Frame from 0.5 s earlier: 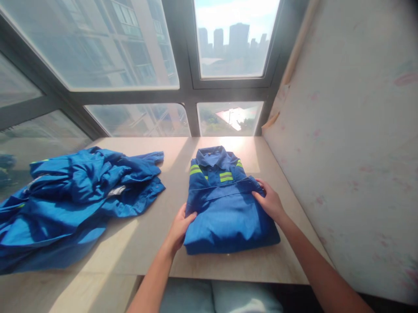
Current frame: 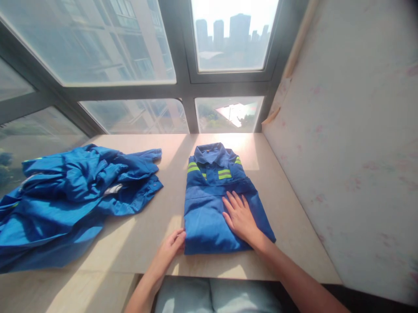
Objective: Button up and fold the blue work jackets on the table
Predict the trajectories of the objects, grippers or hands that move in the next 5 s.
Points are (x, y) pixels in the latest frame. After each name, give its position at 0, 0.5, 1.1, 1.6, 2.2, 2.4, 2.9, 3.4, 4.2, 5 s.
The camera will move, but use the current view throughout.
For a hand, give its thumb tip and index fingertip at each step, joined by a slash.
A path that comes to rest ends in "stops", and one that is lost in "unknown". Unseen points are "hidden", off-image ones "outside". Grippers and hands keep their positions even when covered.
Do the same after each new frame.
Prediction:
blue work jacket with yellow stripes: (221, 202) (219, 206) (219, 208) (218, 210) (219, 208) (218, 208) (219, 208) (218, 208) (216, 187) (219, 179)
left hand: (187, 232)/(188, 231) (191, 242)/(188, 253) (182, 216)/(197, 204) (181, 210)/(195, 206) (181, 206)/(194, 200) (178, 211)/(189, 200) (180, 273)/(180, 242) (176, 249)/(189, 242) (188, 176)/(184, 176) (191, 172)/(187, 164)
right hand: (226, 213)/(223, 199) (223, 205)/(220, 197) (248, 195)/(238, 188) (248, 194)/(235, 193) (246, 196)/(235, 193) (249, 192)/(240, 185) (264, 241)/(264, 231) (268, 226)/(253, 222) (235, 166)/(237, 162) (241, 170)/(245, 165)

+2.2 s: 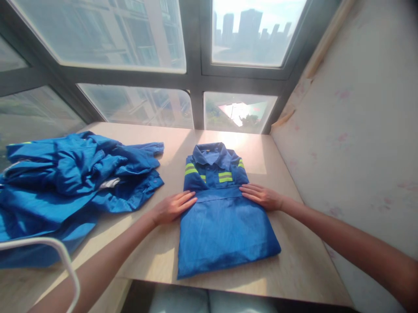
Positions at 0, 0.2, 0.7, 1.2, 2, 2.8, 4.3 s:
blue work jacket with yellow stripes: (221, 210) (220, 209) (222, 210) (221, 210) (218, 187) (221, 179) (255, 144)
left hand: (183, 206)/(197, 201) (179, 211)/(192, 201) (178, 280)/(180, 247) (176, 254)/(190, 248) (192, 173)/(187, 174) (195, 170)/(190, 161) (198, 201)/(200, 190)
right hand: (252, 200)/(241, 197) (255, 196)/(246, 188) (270, 251)/(269, 240) (275, 235)/(260, 229) (242, 168)/(244, 163) (247, 172)/(251, 167) (243, 177)/(244, 170)

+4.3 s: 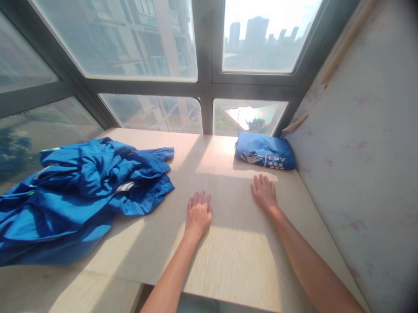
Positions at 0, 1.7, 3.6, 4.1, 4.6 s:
blue work jacket with yellow stripes: (110, 172) (110, 172) (190, 182) (192, 201) hidden
left hand: (208, 207)/(209, 196) (205, 211)/(206, 203) (172, 139)/(167, 136) (165, 214)/(161, 202) unknown
right hand: (252, 184)/(254, 177) (281, 182)/(280, 176) (280, 181)/(280, 175) (280, 182)/(280, 176) (259, 210)/(253, 202)

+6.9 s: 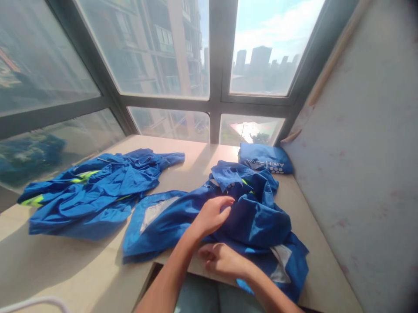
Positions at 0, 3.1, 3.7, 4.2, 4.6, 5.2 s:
blue work jacket with yellow stripes: (232, 222) (209, 203) (216, 209) (222, 205) stops
right hand: (210, 266)/(204, 259) (254, 203)/(249, 200) (273, 216)/(270, 212) (245, 224)/(243, 225) (250, 238)/(246, 230) (266, 228)/(260, 226)

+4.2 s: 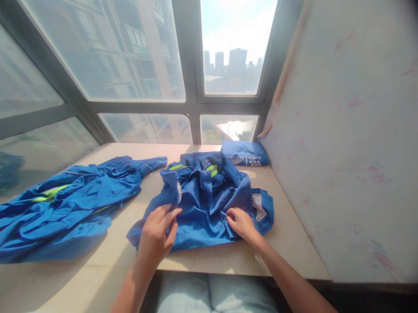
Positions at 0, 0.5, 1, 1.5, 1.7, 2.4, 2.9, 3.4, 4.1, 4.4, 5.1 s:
left hand: (170, 222)/(178, 212) (193, 247)/(198, 240) (171, 255)/(180, 247) (206, 253)/(214, 243) (204, 252)/(213, 244) (206, 253)/(215, 245) (206, 255)/(214, 246) (206, 254)/(214, 246) (196, 250)/(204, 245) (193, 251)/(201, 245) (198, 258)/(207, 251)
right hand: (228, 217)/(226, 218) (232, 228)/(229, 221) (245, 216)/(241, 216) (255, 214)/(254, 213) (247, 211)/(243, 217) (229, 238)/(221, 242) (235, 236)/(234, 243) (318, 214)/(315, 210) (253, 190)/(250, 183) (251, 195)/(251, 192) (243, 244)/(238, 240)

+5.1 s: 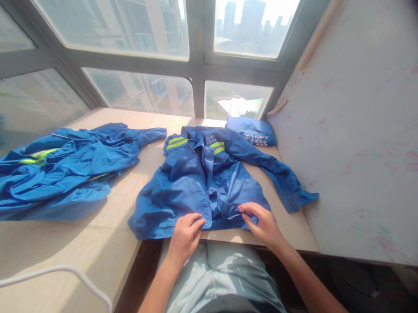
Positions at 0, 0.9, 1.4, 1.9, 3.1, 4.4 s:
left hand: (197, 227)/(205, 222) (197, 225)/(203, 220) (202, 237)/(206, 233) unknown
right hand: (243, 218)/(237, 215) (224, 209)/(224, 210) (220, 208)/(219, 210) (224, 214)/(220, 205) (212, 226)/(211, 226) (210, 226)/(208, 228)

